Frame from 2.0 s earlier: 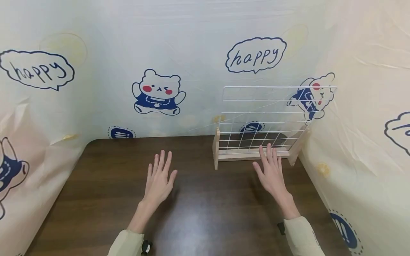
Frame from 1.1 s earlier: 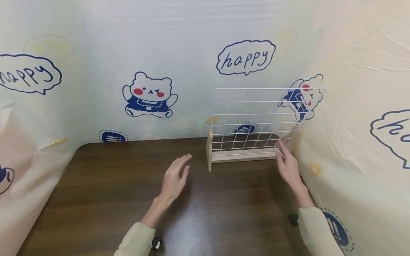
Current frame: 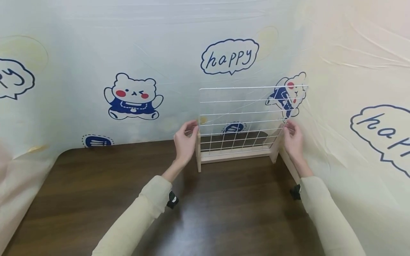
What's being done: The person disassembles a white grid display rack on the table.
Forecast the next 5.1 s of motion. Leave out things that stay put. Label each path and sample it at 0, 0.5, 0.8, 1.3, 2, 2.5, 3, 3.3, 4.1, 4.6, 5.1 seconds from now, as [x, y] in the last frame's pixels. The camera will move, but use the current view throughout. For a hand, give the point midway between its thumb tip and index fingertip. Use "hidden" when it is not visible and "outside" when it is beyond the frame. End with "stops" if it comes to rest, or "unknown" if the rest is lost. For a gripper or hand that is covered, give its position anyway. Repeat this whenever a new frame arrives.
white wire grid panel: [242, 126] [242, 126] [242, 125] [242, 124] [243, 121] [244, 117] [245, 110] [247, 105] [249, 97] [252, 88] [253, 84]
left hand: [191, 124] [195, 120] [196, 120] [196, 120] [196, 116] [197, 112] [196, 105] [196, 99] [196, 91] [195, 82] [195, 77]
right hand: [281, 124] [284, 117] [284, 116] [282, 114] [284, 111] [287, 107] [290, 100] [292, 95] [297, 87] [302, 79] [306, 74]

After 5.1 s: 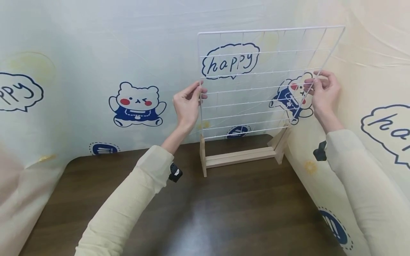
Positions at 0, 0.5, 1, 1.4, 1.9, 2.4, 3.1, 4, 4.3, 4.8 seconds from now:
white wire grid panel: [255, 87] [257, 84] [255, 83] [250, 82] [237, 93] [227, 102] [212, 116] [205, 131] [200, 136] [197, 143]
left hand: [196, 83] [196, 79] [191, 76] [182, 75] [169, 87] [159, 94] [146, 110] [140, 123] [137, 126] [135, 129]
right hand: [309, 75] [313, 72] [311, 72] [307, 72] [293, 78] [280, 89] [263, 103] [255, 116] [250, 120] [245, 126]

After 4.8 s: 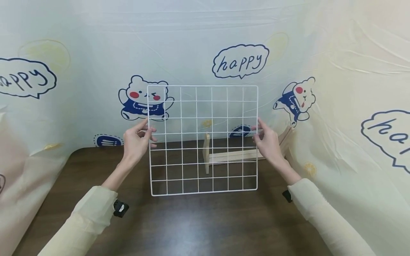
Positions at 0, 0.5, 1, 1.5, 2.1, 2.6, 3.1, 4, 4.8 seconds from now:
white wire grid panel: [204, 139] [200, 144] [195, 146] [189, 150] [186, 152] [182, 153] [176, 157] [163, 159] [155, 161]
left hand: [144, 122] [141, 127] [134, 130] [128, 134] [128, 139] [122, 139] [115, 141] [99, 145] [90, 145]
right hand: [252, 125] [247, 130] [241, 131] [233, 134] [228, 139] [225, 138] [220, 143] [208, 147] [199, 149]

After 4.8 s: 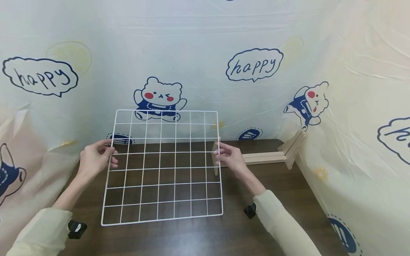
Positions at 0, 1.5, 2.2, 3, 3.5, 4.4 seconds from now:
white wire grid panel: [167, 160] [161, 168] [159, 174] [164, 177] stops
left hand: [106, 143] [106, 157] [109, 164] [115, 169] [118, 169] [119, 170]
right hand: [210, 150] [199, 157] [196, 162] [200, 166] [200, 168] [200, 172]

